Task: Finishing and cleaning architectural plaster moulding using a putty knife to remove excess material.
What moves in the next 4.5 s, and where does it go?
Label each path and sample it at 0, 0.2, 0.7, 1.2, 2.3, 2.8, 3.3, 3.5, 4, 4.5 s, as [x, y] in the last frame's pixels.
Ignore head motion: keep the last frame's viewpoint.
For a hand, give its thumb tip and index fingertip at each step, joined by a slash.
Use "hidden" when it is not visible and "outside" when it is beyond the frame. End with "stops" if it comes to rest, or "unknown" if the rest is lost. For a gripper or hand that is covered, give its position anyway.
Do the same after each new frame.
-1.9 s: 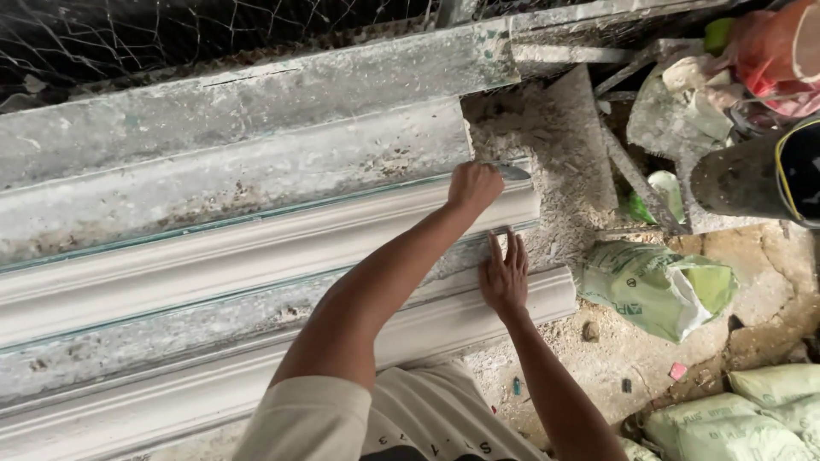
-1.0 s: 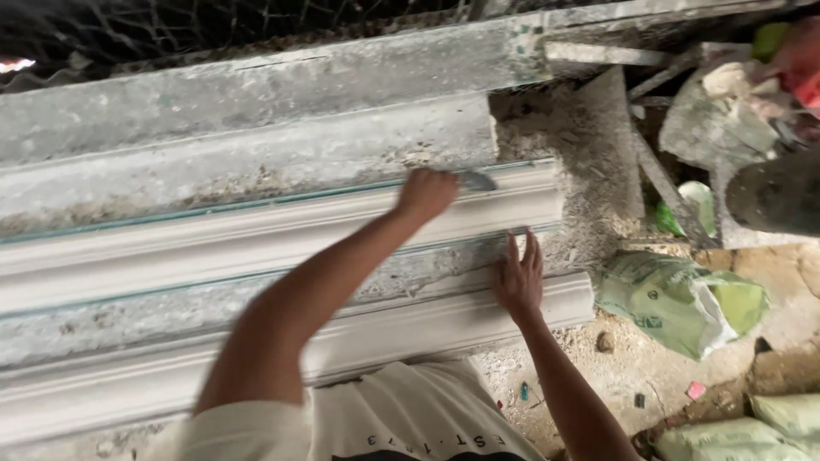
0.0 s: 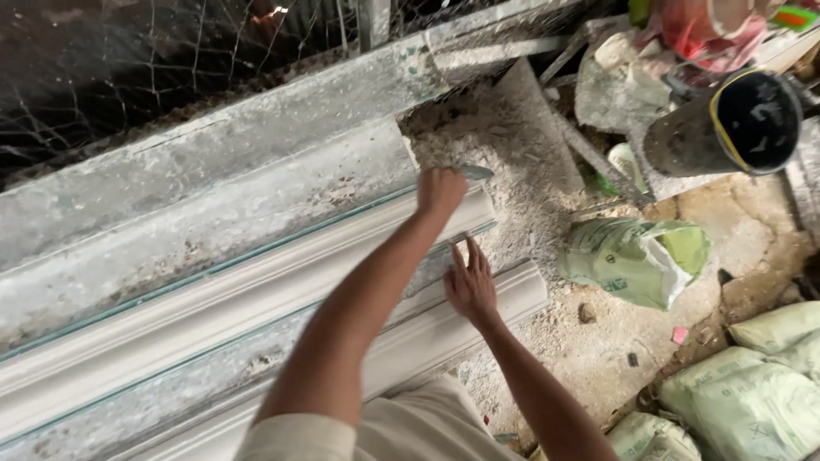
metal putty knife: [468, 173] [469, 174] [203, 253] [445, 176] [494, 142] [365, 160] [378, 167] [402, 153] [419, 161] [394, 240]
left hand: [450, 183]/[449, 187] [455, 188]/[454, 196] [190, 272]/[186, 267] [438, 193]/[430, 193] [477, 155]/[470, 160] [358, 158]/[340, 167] [358, 180]/[356, 180] [379, 164]/[380, 169] [400, 155]/[399, 160] [383, 276]/[377, 254]
right hand: [449, 272]/[454, 239] [448, 270]/[455, 240] [451, 270]/[459, 241] [452, 276]/[461, 245] [465, 274]/[470, 242] [462, 272]/[468, 239] [458, 271]/[464, 240] [458, 269]/[464, 238] [452, 269]/[458, 238] [451, 260]/[456, 229]

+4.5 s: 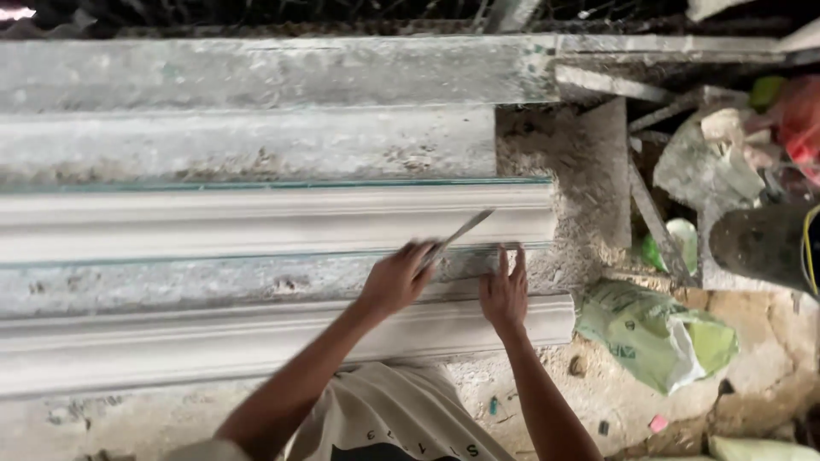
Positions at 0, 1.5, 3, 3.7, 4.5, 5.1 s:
metal putty knife: [454, 237] outside outside outside outside outside
left hand: [432, 267]/[432, 244] outside outside outside outside outside
right hand: [487, 273]/[503, 246] outside outside outside outside outside

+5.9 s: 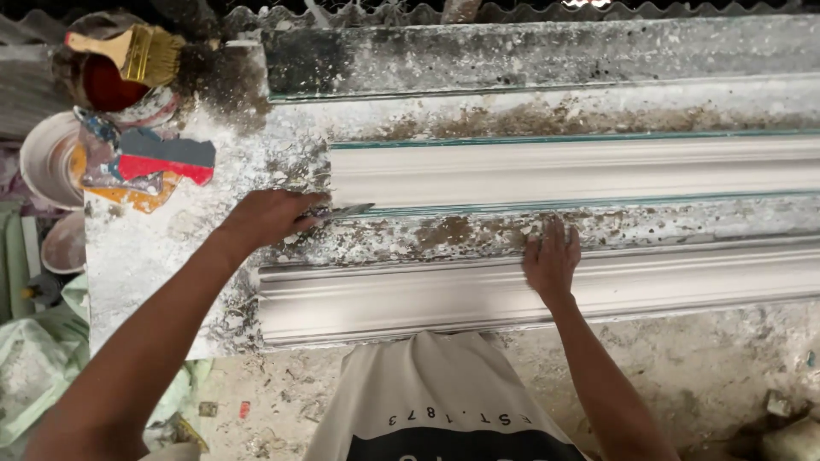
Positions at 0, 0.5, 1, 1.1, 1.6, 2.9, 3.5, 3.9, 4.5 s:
metal putty knife: [336, 211] [502, 209] [358, 237] [372, 231] [518, 221] [601, 195] [644, 200] [754, 194] [759, 201]
left hand: [315, 221]/[323, 199] [488, 216]/[490, 216] [321, 247]/[354, 236] [330, 239]/[352, 226] [500, 223]/[494, 220] [579, 202]/[589, 191] [626, 208]/[613, 204] [748, 198]/[725, 199] [755, 202]/[734, 206]
right hand: [533, 240]/[550, 221] [533, 244]/[542, 221] [531, 249]/[543, 228] [531, 249]/[543, 228] [533, 249]/[544, 229] [697, 225]/[708, 206] [759, 249]/[761, 234] [819, 225]/outside [819, 235]/outside

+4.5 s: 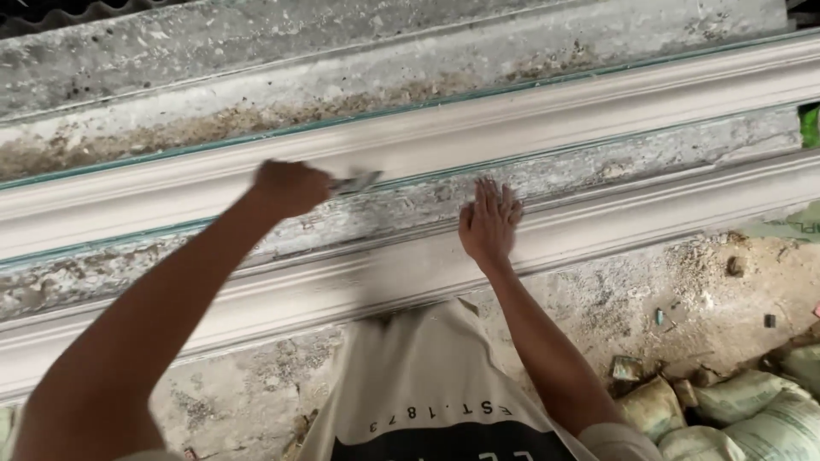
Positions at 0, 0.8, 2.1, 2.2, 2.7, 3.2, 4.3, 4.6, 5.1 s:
metal putty knife: [347, 184] [500, 151] [445, 190] [503, 183] [579, 163] [644, 158] [628, 173] [706, 151] [687, 183]
left hand: [327, 191]/[316, 197] [493, 148]/[483, 141] [431, 203]/[428, 190] [491, 197]/[475, 192] [571, 174]/[549, 175] [639, 171]/[622, 171] [626, 183]/[605, 184] [700, 163]/[680, 161] [671, 201]/[675, 188]
right hand: [466, 206]/[479, 179] [511, 209]/[521, 182] [571, 206]/[583, 179] [571, 206]/[585, 179] [699, 176]/[705, 158] [721, 174]/[723, 152] [722, 178]/[729, 153] [721, 183]/[730, 155] [727, 187]/[738, 162]

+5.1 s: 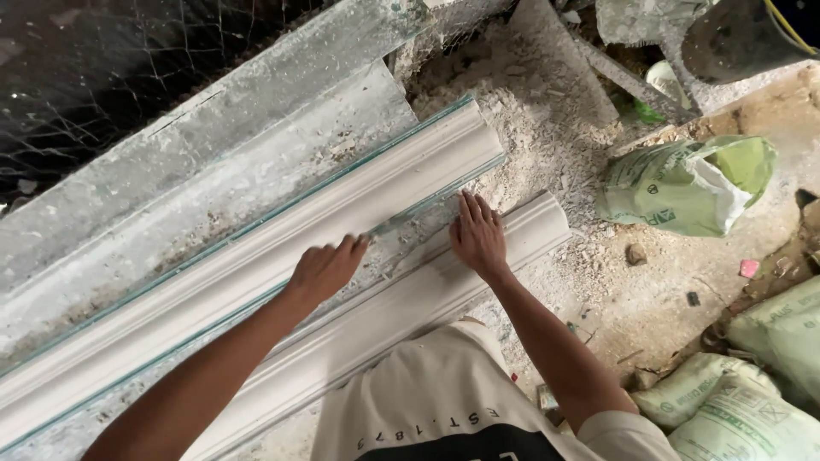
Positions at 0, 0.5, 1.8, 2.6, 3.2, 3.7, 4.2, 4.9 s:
metal putty knife: [379, 230] [495, 161] [340, 260] [325, 252] [473, 193] [369, 269] [438, 220] [453, 220]
left hand: [356, 255]/[365, 238] [477, 178]/[473, 183] [303, 293]/[322, 263] [286, 282]/[307, 259] [456, 208]/[459, 194] [359, 289]/[354, 272] [433, 234]/[432, 212] [447, 210]/[440, 210]
right hand: [454, 222]/[465, 192] [457, 222]/[466, 205] [459, 215]/[472, 194] [455, 209]/[468, 186] [478, 213]/[484, 211] [459, 221]/[467, 226] [476, 212]/[482, 213] [489, 217]/[492, 208]

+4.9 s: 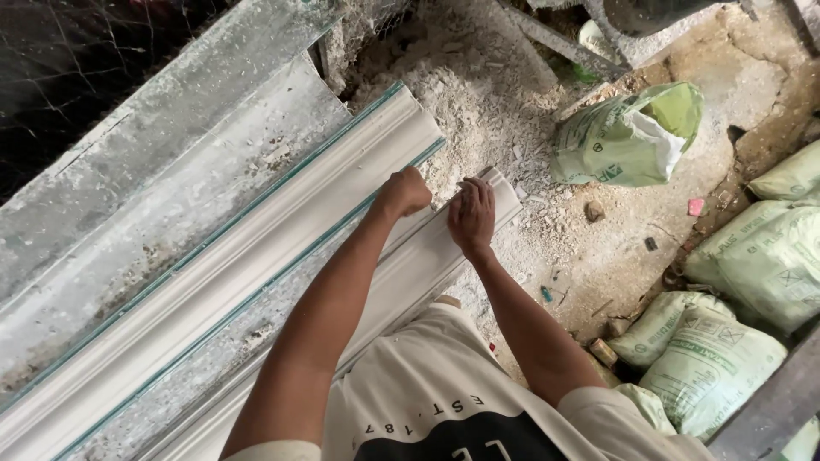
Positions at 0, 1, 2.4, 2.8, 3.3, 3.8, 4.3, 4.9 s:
metal putty knife: [424, 202] [460, 195] outside outside outside outside outside outside
left hand: [417, 193]/[410, 194] [443, 216]/[438, 220] outside outside outside outside outside outside
right hand: [459, 195]/[461, 185] [460, 197]/[464, 185] [89, 423]/[94, 400] outside outside outside outside outside

